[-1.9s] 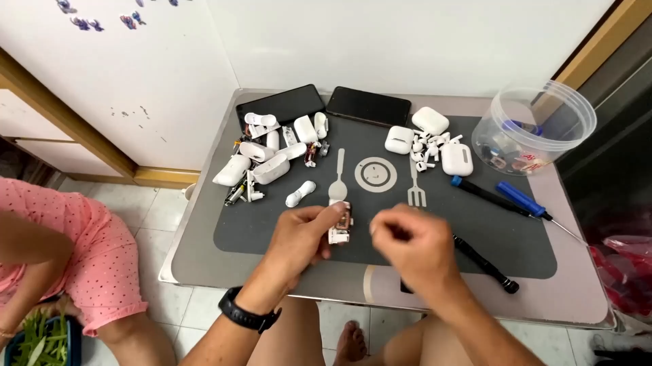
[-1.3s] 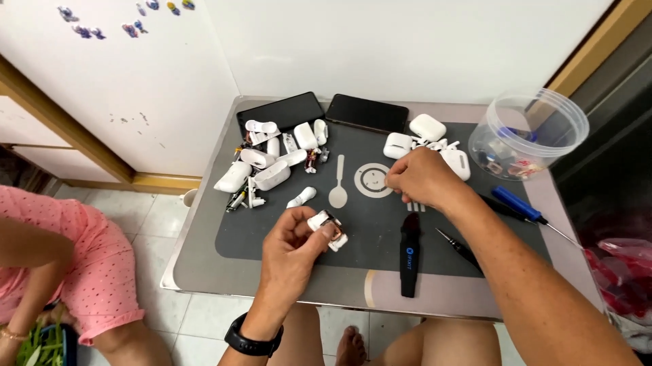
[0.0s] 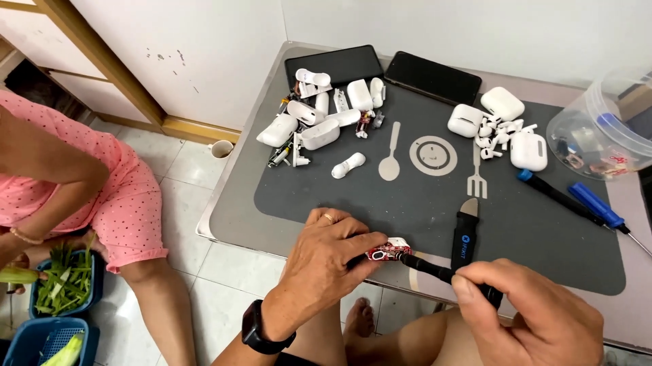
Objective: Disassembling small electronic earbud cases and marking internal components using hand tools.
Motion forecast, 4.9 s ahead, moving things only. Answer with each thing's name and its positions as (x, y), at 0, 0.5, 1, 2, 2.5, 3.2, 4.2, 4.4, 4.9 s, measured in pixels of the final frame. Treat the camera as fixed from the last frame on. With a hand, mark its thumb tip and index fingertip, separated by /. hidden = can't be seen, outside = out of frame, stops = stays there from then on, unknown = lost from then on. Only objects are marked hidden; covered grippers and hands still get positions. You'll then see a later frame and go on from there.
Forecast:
black precision screwdriver: (440, 272) (426, 268) (425, 268) hidden hidden hidden hidden hidden hidden
left hand: (377, 262)/(385, 242) (378, 263)/(384, 242) (379, 266)/(386, 244) (372, 268)/(378, 258) (378, 271)/(367, 268) (364, 271)/(357, 270) (373, 272)/(370, 262) (378, 273)/(371, 263) (382, 274)/(382, 256)
right hand: (462, 285)/(468, 279) (455, 280)/(459, 269) (441, 277)/(448, 268) (372, 226)/(339, 196) (363, 235)/(336, 198) (353, 220)/(363, 218) (357, 212)/(356, 199) (342, 220)/(362, 203) (348, 219)/(354, 182)

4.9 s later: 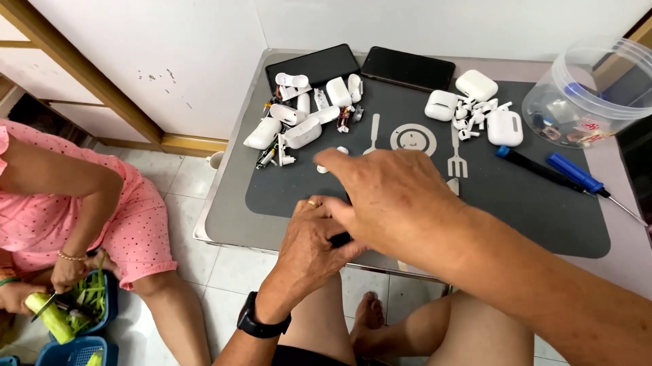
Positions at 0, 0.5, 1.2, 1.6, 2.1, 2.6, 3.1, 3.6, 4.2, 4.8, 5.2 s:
black precision screwdriver: hidden (353, 230) (401, 198) (417, 214) (420, 222) (433, 225) (446, 227) (523, 227) (525, 233) (515, 229) (515, 229)
red circuit board with attached battery: hidden hidden (367, 223) (370, 226) (371, 227) (371, 231) (373, 232) hidden hidden (375, 206) (378, 205)
white plastic inner frame: hidden hidden hidden hidden hidden hidden hidden hidden (385, 215) (370, 216) (378, 214)
left hand: (369, 251)/(368, 234) (375, 230)/(362, 214) (374, 233)/(380, 212) (378, 237)/(379, 214) (377, 243)/(383, 209) (381, 244)/(383, 217) (382, 243)/(387, 222) (379, 238)/(385, 227) (382, 204)/(384, 195) (357, 227)/(367, 200) (365, 227)/(371, 198)
right hand: (329, 199)/(332, 166) (338, 193)/(334, 156) (386, 205)/(379, 162) (404, 213)/(386, 183) (409, 215)/(387, 179) (411, 225)/(388, 183) (437, 233)/(433, 192) (533, 233)/(557, 197) (528, 245)/(535, 227) (394, 229)/(409, 200) (380, 225)/(375, 202)

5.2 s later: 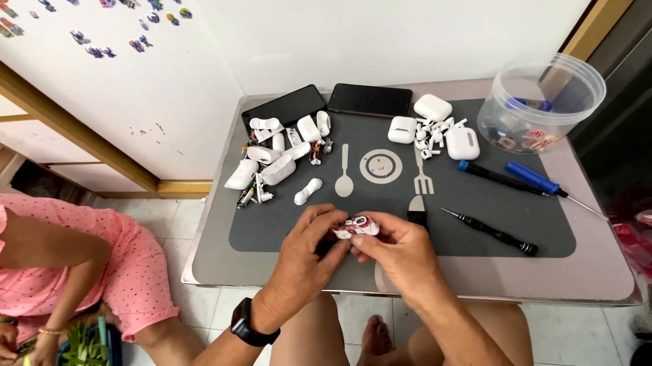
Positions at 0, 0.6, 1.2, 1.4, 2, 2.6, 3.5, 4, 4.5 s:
red circuit board with attached battery: (354, 223) (366, 221) (372, 223) (366, 223) (365, 218) (366, 220) (354, 211) (330, 197) (328, 207)
white plastic inner frame: (356, 231) (378, 223) (379, 225) (374, 227) (370, 226) (373, 227) (358, 219) (336, 206) (334, 217)
white oval plastic plate: hidden hidden hidden hidden hidden hidden (355, 234) (369, 225) (377, 231)
black iFixit pry tool with metal blade: (417, 215) (397, 204) (408, 215) stops
left hand: (343, 245)/(345, 217) (355, 240)/(357, 218) (360, 227)/(362, 222) (360, 206)/(357, 206) (369, 160)/(366, 162) (354, 230)/(359, 220) (344, 222)/(349, 214) (320, 207)/(333, 204) (320, 219)/(329, 214)
right hand: (359, 241)/(353, 220) (377, 238)/(371, 213) (373, 238)/(369, 215) (371, 237)/(370, 215) (370, 236)/(368, 218) (369, 242)/(366, 224) (367, 230)/(364, 239) (381, 231)/(381, 211) (399, 236)/(401, 223)

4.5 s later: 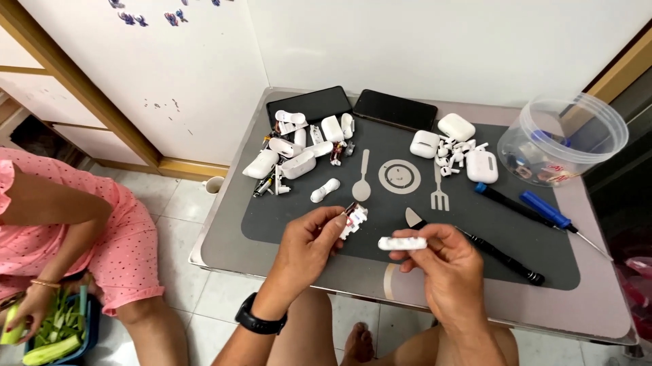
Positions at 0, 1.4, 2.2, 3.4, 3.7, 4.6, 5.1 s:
red circuit board with attached battery: (351, 210) (353, 234) (363, 233) (361, 219) (357, 221) (350, 220) (351, 220)
white plastic inner frame: (354, 222) (386, 266) (373, 232) (382, 238) (381, 245) (389, 241) (392, 242)
white oval plastic plate: (401, 243) hidden (284, 230) stops
left hand: (341, 221)/(349, 218) (380, 279)/(380, 252) (356, 245)/(367, 225) (347, 223)/(355, 215) (343, 223)/(353, 210) (337, 216)/(350, 206) (337, 217)/(350, 208)
right hand: (414, 250)/(419, 237) (400, 275)/(407, 265) (388, 258)/(387, 225) (393, 255)/(396, 230) (390, 259)/(393, 239) (401, 263)/(402, 235) (404, 263)/(406, 238)

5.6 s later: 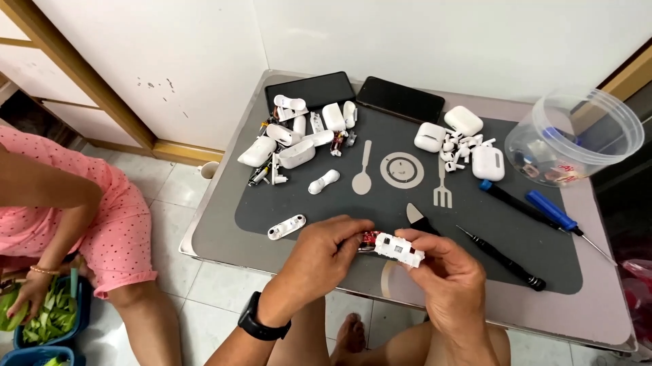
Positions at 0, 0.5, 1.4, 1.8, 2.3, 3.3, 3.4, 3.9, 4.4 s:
red circuit board with attached battery: (369, 240) (356, 257) (356, 257) (356, 257) (356, 257) (359, 229) (364, 231) (374, 235) (381, 230)
white plastic inner frame: (398, 250) (399, 255) (400, 241) (307, 218) (284, 215) (241, 207) stops
white oval plastic plate: (286, 227) (286, 227) (286, 227) (271, 205) (258, 187) (249, 188) stops
left hand: (357, 239)/(373, 229) (355, 238)/(365, 222) (391, 261)/(381, 223) (299, 236)/(298, 219) (247, 202)/(252, 188) (339, 229)/(349, 220) (344, 228)/(355, 226) (355, 237)/(364, 230) (372, 267)/(377, 230)
right hand: (407, 268)/(413, 250) (410, 270)/(417, 255) (412, 258)/(413, 232) (424, 254)/(421, 232) (365, 264)/(375, 224) (369, 272)/(378, 222) (369, 267)/(376, 226) (389, 251)/(376, 245) (399, 248)/(386, 234)

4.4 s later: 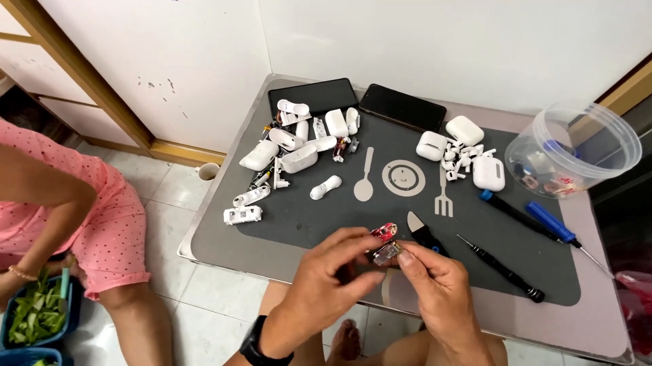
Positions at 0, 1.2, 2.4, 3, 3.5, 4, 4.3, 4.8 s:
red circuit board with attached battery: (384, 242) (381, 240) (390, 241) (385, 236) (377, 266) (377, 260) stops
left hand: (377, 280)/(382, 244) (368, 268)/(377, 248) (360, 250)/(388, 231) (363, 238)/(388, 210) (369, 260)/(384, 257) (360, 267)/(371, 253) stops
right hand: (403, 261)/(390, 246) (397, 265)/(388, 246) (389, 262)/(379, 256) (412, 265)/(405, 272) (396, 261)/(394, 244) stops

